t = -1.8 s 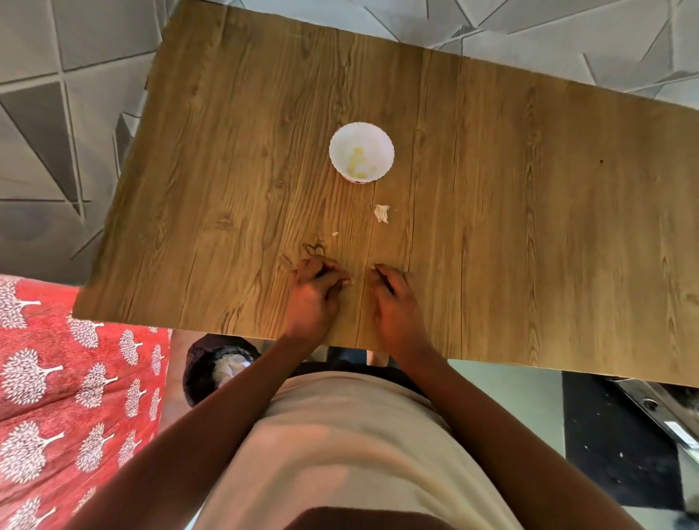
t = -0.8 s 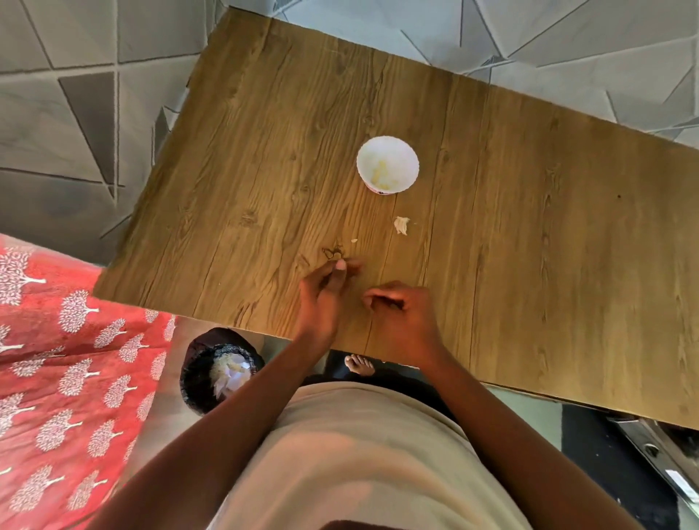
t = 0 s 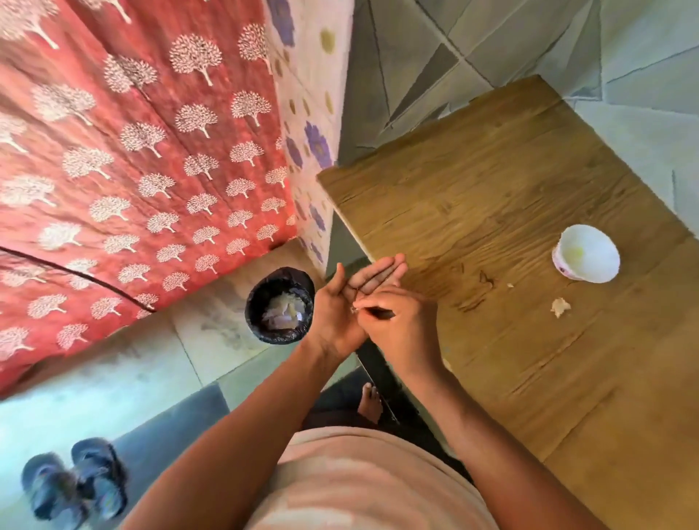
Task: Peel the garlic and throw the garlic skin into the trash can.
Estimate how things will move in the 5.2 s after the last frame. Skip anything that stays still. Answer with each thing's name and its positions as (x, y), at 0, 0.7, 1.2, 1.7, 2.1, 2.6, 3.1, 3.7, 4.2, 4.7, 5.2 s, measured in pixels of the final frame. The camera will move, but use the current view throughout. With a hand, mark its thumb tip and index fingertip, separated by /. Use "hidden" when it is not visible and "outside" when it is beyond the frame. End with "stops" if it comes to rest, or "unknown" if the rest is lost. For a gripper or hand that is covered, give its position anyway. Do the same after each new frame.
bits of garlic skin: (354, 309) (271, 299) hidden hidden hidden hidden hidden hidden hidden hidden hidden
left hand: (348, 262)/(397, 267) (260, 291)/(282, 284) (252, 291)/(272, 293) (269, 288)/(274, 290) (250, 288)/(273, 290) (258, 284)/(269, 286) (321, 280)/(328, 282) (505, 291)/(517, 286) (561, 265)/(572, 266) (571, 253)/(592, 254) (576, 255)/(590, 251)
right hand: (364, 302)/(362, 299) (272, 295)/(269, 291) (266, 303)/(270, 298) (272, 288)/(264, 293) (265, 304)/(269, 292) (283, 297)/(283, 293) (347, 293)/(343, 285) (550, 345)/(559, 333) (552, 345)/(570, 336) (562, 344)/(570, 336) (574, 338)/(570, 334)

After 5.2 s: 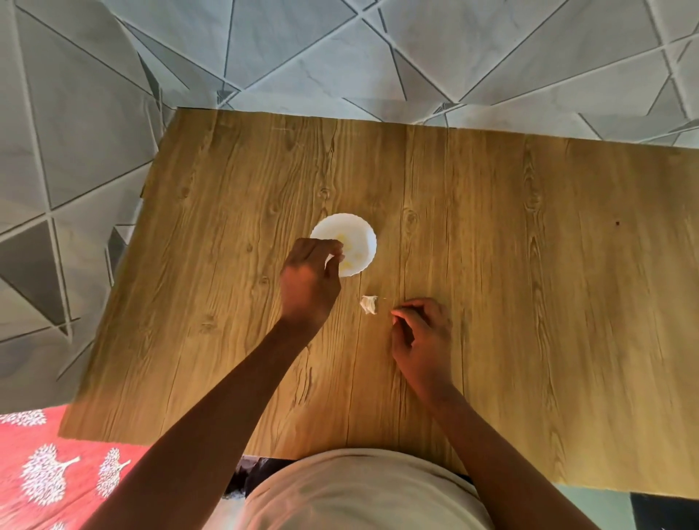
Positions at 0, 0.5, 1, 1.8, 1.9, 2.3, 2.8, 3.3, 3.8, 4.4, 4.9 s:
small garlic clove: hidden hidden hidden (397, 324) (395, 332) (391, 333) (396, 331) (401, 329) (398, 337) (396, 345) (396, 347)
left hand: (332, 261)/(336, 249) (354, 315)/(360, 302) (361, 319)/(357, 300) (358, 323)/(365, 301) (363, 326)/(359, 301) (358, 336)/(349, 324) (358, 338)/(354, 329) (384, 334)/(397, 324) (374, 339)/(396, 333) (378, 345)/(390, 353) (386, 349)/(392, 355)
right hand: (398, 320)/(397, 313) (380, 307)/(372, 292) (368, 310)/(371, 299) (393, 327)/(392, 318) (390, 333)/(395, 321) (389, 332)/(387, 332) (391, 320)/(391, 318) (399, 326)/(398, 334) (416, 341)/(407, 338) (405, 344)/(395, 336) (402, 347)/(398, 339)

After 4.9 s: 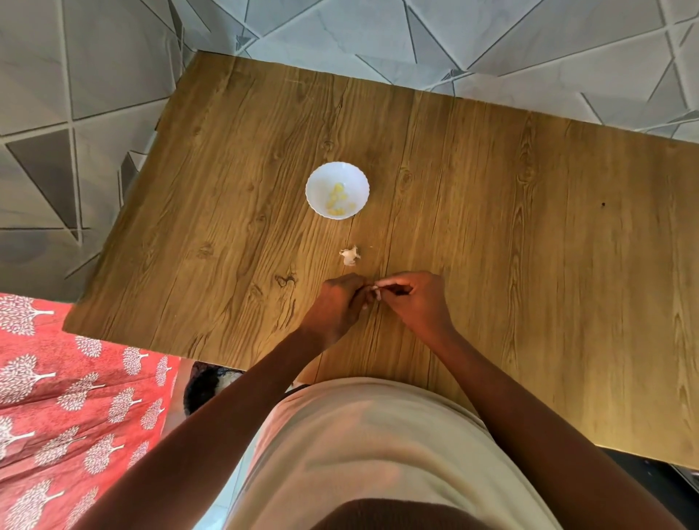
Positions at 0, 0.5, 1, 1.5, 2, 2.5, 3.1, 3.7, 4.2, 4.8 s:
left hand: (365, 290)/(371, 295) (373, 293)/(371, 298) (365, 285)/(365, 287) (369, 282)/(375, 283) (366, 286)/(376, 285) (369, 286)/(376, 285) (370, 286)/(375, 279) stops

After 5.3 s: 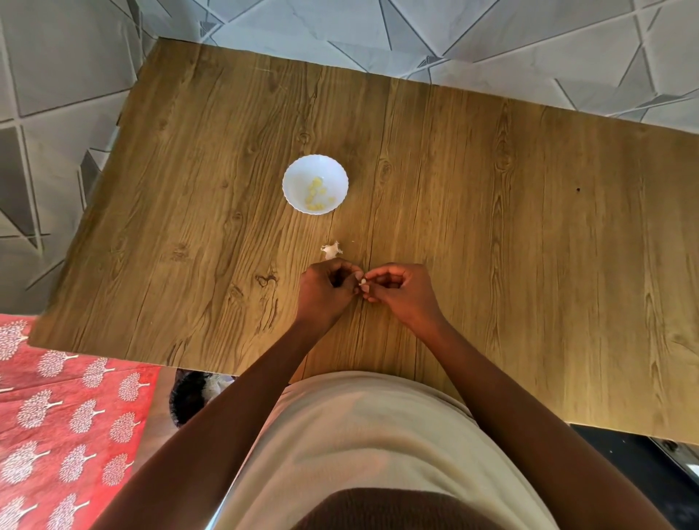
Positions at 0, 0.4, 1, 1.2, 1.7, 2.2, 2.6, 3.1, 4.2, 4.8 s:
small garlic clove: (363, 282) (362, 279) (360, 282) (359, 280) (361, 282) (362, 281) (364, 278) (376, 277) (296, 286) (295, 287)
left hand: (356, 277)/(360, 274) (345, 283)/(357, 270) (359, 284)/(358, 273) (355, 285)/(355, 274) (358, 292)/(355, 276) (360, 292)/(357, 274) (361, 288)/(358, 274) (352, 292)/(356, 285) (276, 311)/(274, 300) (332, 318)/(333, 297)
right hand: (365, 287)/(366, 277) (367, 282)/(365, 273) (368, 280)/(366, 276) (377, 277)/(373, 274) (382, 280)/(371, 270) (376, 276)/(370, 268) (369, 281)/(371, 270) (378, 275)/(383, 269) (306, 281)/(299, 278) (376, 286)/(366, 265)

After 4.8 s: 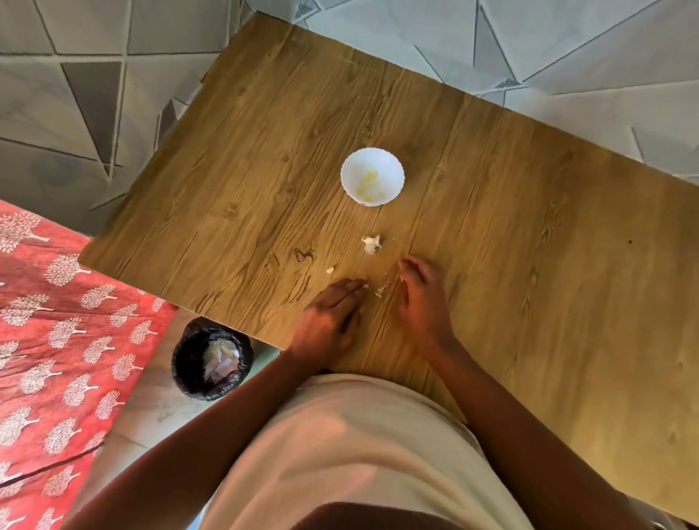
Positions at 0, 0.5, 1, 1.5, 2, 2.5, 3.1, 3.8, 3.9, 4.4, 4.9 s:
bits of garlic skin: (379, 291) (379, 291) (372, 288) (370, 302) (367, 319) (357, 313) (313, 318) (312, 337) (313, 339) (308, 341) (202, 376)
left hand: (359, 307)/(365, 287) (353, 307)/(360, 290) (344, 291)/(353, 282) (338, 284)/(362, 286) (339, 276)/(391, 267) (335, 268)/(385, 264) (288, 280)/(335, 267) (281, 297)/(332, 281) (281, 298)/(333, 284) (278, 305)/(330, 287) (175, 336)/(226, 316)
right hand: (407, 287)/(403, 265) (409, 259)/(409, 236) (379, 317)/(379, 293) (378, 312)/(374, 302) (372, 309)/(363, 305) (374, 302)/(371, 293) (373, 332)/(355, 329) (368, 340)/(360, 329) (367, 340)/(361, 334) (370, 344)/(361, 346) (249, 357)/(237, 361)

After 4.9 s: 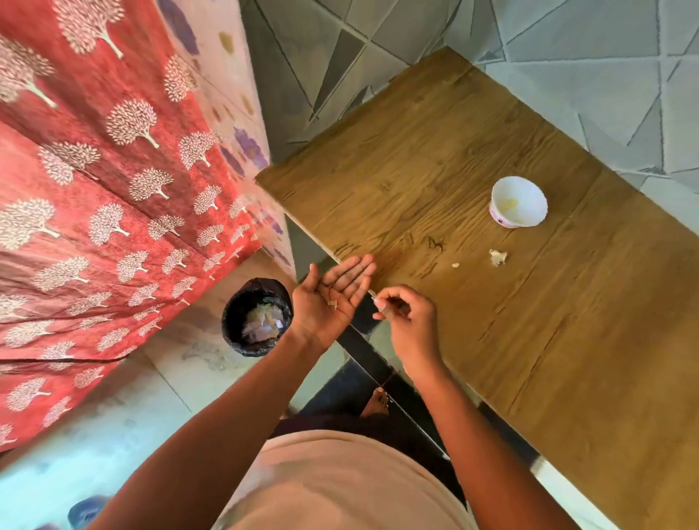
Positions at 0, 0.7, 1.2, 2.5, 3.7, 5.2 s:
bits of garlic skin: (333, 304) (231, 308) hidden hidden hidden hidden
left hand: (318, 264)/(366, 264) (215, 305)/(236, 295) (223, 310)/(246, 305) (234, 314)/(258, 309) (318, 275)/(332, 277) (496, 231)/(514, 230)
right hand: (379, 304)/(376, 300) (235, 304)/(225, 299) (246, 316)/(242, 312) (250, 303)/(254, 310) (360, 278)/(357, 268) (515, 281)/(519, 272)

